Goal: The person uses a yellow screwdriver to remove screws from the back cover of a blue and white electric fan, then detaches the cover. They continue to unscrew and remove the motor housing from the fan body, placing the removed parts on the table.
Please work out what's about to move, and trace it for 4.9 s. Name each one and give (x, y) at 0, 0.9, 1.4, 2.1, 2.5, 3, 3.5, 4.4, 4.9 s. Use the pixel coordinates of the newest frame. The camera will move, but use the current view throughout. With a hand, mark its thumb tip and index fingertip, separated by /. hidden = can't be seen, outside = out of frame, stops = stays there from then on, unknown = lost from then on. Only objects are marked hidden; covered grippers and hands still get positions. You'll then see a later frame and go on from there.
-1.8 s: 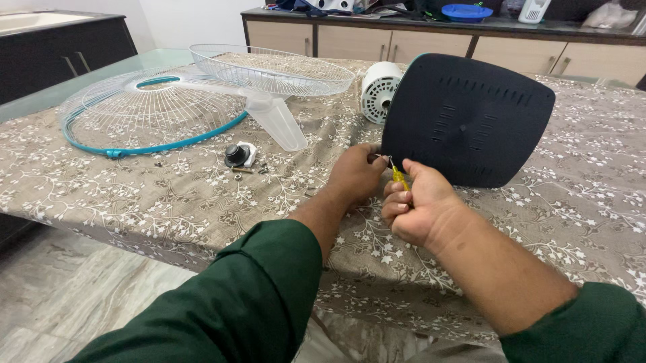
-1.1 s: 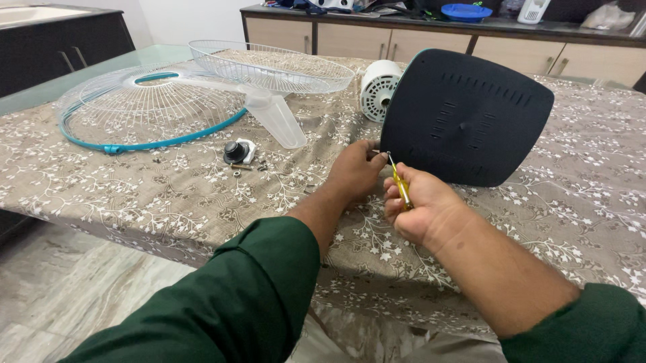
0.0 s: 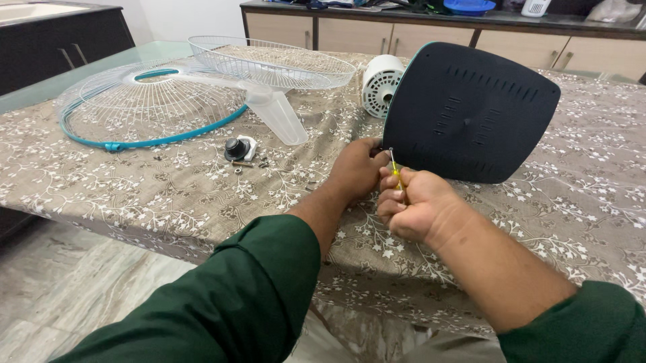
yellow screwdriver: (397, 173) (397, 172) (396, 172) (398, 170) (400, 178) (402, 172) (343, 159) (322, 184) (434, 158)
left hand: (389, 153)/(388, 150) (392, 155)/(390, 149) (390, 155)/(391, 151) (388, 155)/(386, 151) (388, 154)/(387, 149) (373, 158)/(357, 131) (285, 170)/(286, 168) (300, 200)/(298, 193) (297, 186)/(291, 184)
right hand: (397, 167)/(384, 170) (403, 168)/(385, 172) (405, 166)/(389, 174) (405, 159)/(395, 168) (401, 163)/(390, 167) (390, 150)/(389, 167) (333, 171)/(332, 175) (314, 188)/(320, 183) (416, 165)/(417, 164)

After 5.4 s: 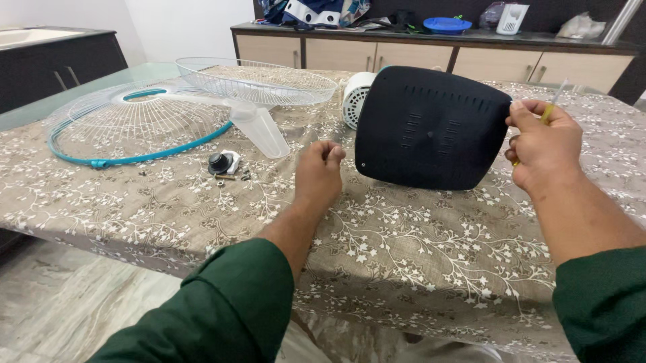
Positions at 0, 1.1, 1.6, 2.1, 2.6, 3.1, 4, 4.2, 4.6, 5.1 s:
yellow screwdriver: (548, 112) (529, 98) (530, 140) (509, 153) (485, 159) (485, 160) (483, 159) (481, 157) (417, 138) (379, 120)
fan body with black base: (429, 127) (421, 123) (418, 125) (417, 124) (417, 124) (419, 125) (417, 125) (416, 124) (419, 130) (421, 126)
small silver screw: (512, 104) hidden (489, 98) stops
small silver screw: hidden hidden hidden (365, 116) hidden hidden (369, 77) stops
left hand: (340, 144)/(340, 149) (339, 155)/(339, 161) (349, 157)/(343, 158) (369, 112)/(360, 115) (371, 77)/(363, 77) (371, 77)/(362, 82) (362, 97)/(367, 93) (357, 134)/(358, 132) (353, 130)/(345, 109) (365, 81)/(372, 66)
right hand: (514, 105)/(516, 109) (501, 99)/(500, 105) (503, 135)/(497, 145) (471, 148)/(499, 146) (463, 162)/(479, 161) (463, 162)/(483, 160) (463, 163)/(483, 160) (465, 167)/(495, 157) (410, 144)/(409, 139) (375, 101)/(368, 109)

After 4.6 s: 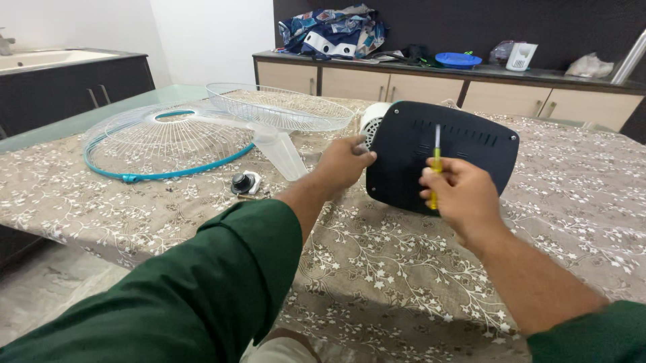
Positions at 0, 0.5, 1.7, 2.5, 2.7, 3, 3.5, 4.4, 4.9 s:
yellow screwdriver: (436, 166) (400, 148) (393, 130) (373, 127) (376, 127) (375, 127) (376, 130) (385, 144) (384, 134)
small silver screw: (397, 111) (397, 111) (397, 111) (383, 112) (384, 110) (383, 109) (385, 111) (382, 114) (388, 108)
left hand: (373, 156)/(365, 135) (387, 110)/(394, 97) (399, 138)/(393, 145) (372, 134)/(365, 138) (372, 135)/(365, 138) (373, 137)/(366, 138) (363, 127)/(378, 148) (385, 125)/(405, 130) (389, 118)/(392, 126)
right hand: (429, 171)/(428, 167) (397, 130)/(389, 137) (393, 134)/(386, 134) (391, 159)/(408, 97) (391, 159)/(408, 95) (391, 159)/(409, 95) (391, 157)/(409, 97) (396, 154)/(405, 100) (408, 122)/(416, 130)

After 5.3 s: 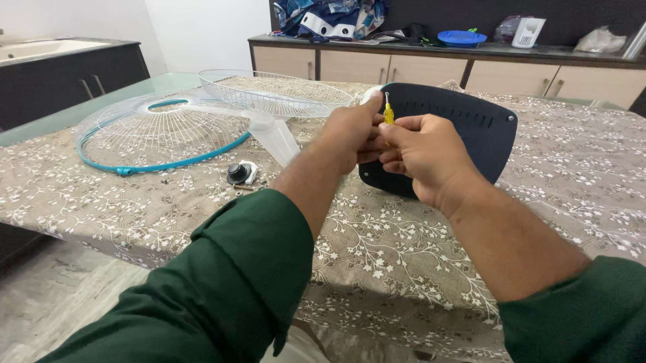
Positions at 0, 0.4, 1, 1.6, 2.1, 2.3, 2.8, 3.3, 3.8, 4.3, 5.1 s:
yellow screwdriver: (389, 115) (406, 122) (431, 113) (430, 139) (430, 136) (421, 126) (425, 135) (424, 137) (426, 137) (445, 148) (546, 140)
fan body with black base: (435, 142) (435, 143) (455, 141) (459, 142) (459, 142) (458, 144) (458, 142) (458, 143) (458, 144) (446, 142) (443, 138)
small silver screw: (511, 118) (511, 118) (511, 118) (511, 118) (511, 118) (511, 118) (511, 118) (511, 118) (511, 118) (511, 118) (523, 111)
small silver screw: (387, 94) (384, 96) (410, 98) (412, 102) (412, 102) (410, 104) (409, 103) (409, 104) (409, 106) (397, 95) (397, 95)
left hand: (376, 97)/(383, 119) (384, 136)/(374, 85) (411, 141)/(399, 85) (410, 141)/(400, 88) (415, 139)/(399, 89) (411, 133)/(398, 90) (413, 142)/(397, 90) (413, 146)/(396, 93) (412, 148)/(397, 94) (395, 138)/(386, 89) (391, 167)/(379, 140)
right hand: (383, 124)/(387, 127) (420, 119)/(409, 123) (445, 114)/(436, 137) (429, 118)/(422, 133) (425, 116)/(424, 132) (423, 118)/(414, 124) (425, 117)/(416, 133) (426, 120)/(420, 134) (426, 116)/(420, 132) (447, 132)/(434, 141) (544, 148)/(551, 144)

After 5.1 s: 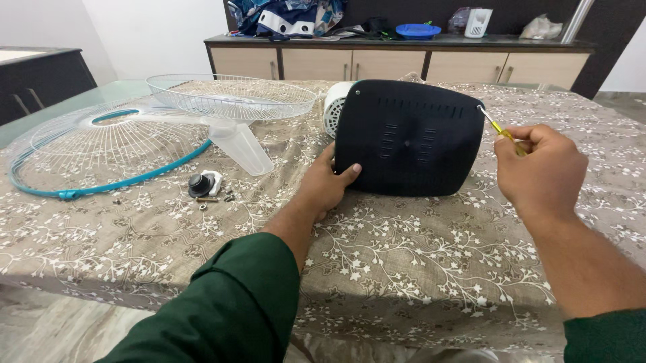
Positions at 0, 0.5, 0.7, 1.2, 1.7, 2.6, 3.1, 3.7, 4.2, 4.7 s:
yellow screwdriver: (503, 133) (494, 127) (502, 122) (504, 126) (492, 121) (496, 125) (501, 130) (497, 132) (498, 127) (491, 118)
right hand: (501, 140)/(507, 136) (505, 130)/(508, 145) (513, 129)/(518, 136) (497, 133)/(524, 132) (496, 120)/(499, 148) (495, 116)/(491, 134) (500, 112)/(491, 131) (488, 125)/(494, 131) (500, 111)/(496, 126) (501, 119)/(489, 120)

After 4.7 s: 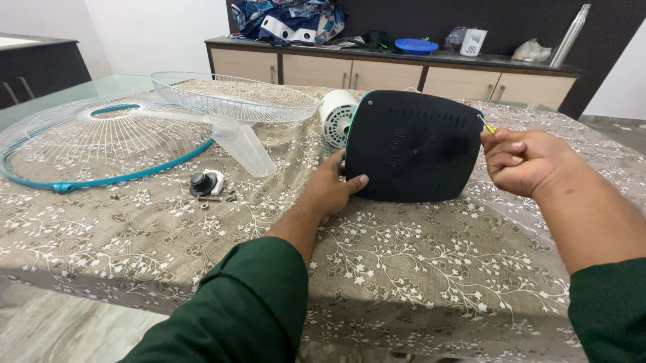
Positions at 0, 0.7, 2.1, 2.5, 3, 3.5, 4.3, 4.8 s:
yellow screwdriver: (491, 129) (487, 127) (334, 199) (270, 197) (266, 188) (263, 195) stops
black knob with white ring nut: (205, 184) (205, 184) (205, 184) (205, 184) (205, 184) (198, 186) (183, 177) (183, 177)
left hand: (367, 179)/(356, 150) (363, 177)/(354, 148) (177, 201)/(155, 188) (173, 208)/(149, 192) (182, 210)/(155, 193) (192, 200)/(185, 183) (195, 212)/(183, 201) (200, 185)/(195, 178)
right hand: (501, 131)/(489, 131) (493, 125)/(481, 128) (327, 211)/(341, 208) (265, 206)/(266, 187) (260, 210)/(265, 177) (260, 217)/(283, 186) (259, 218)/(257, 181) (389, 147)/(394, 151)

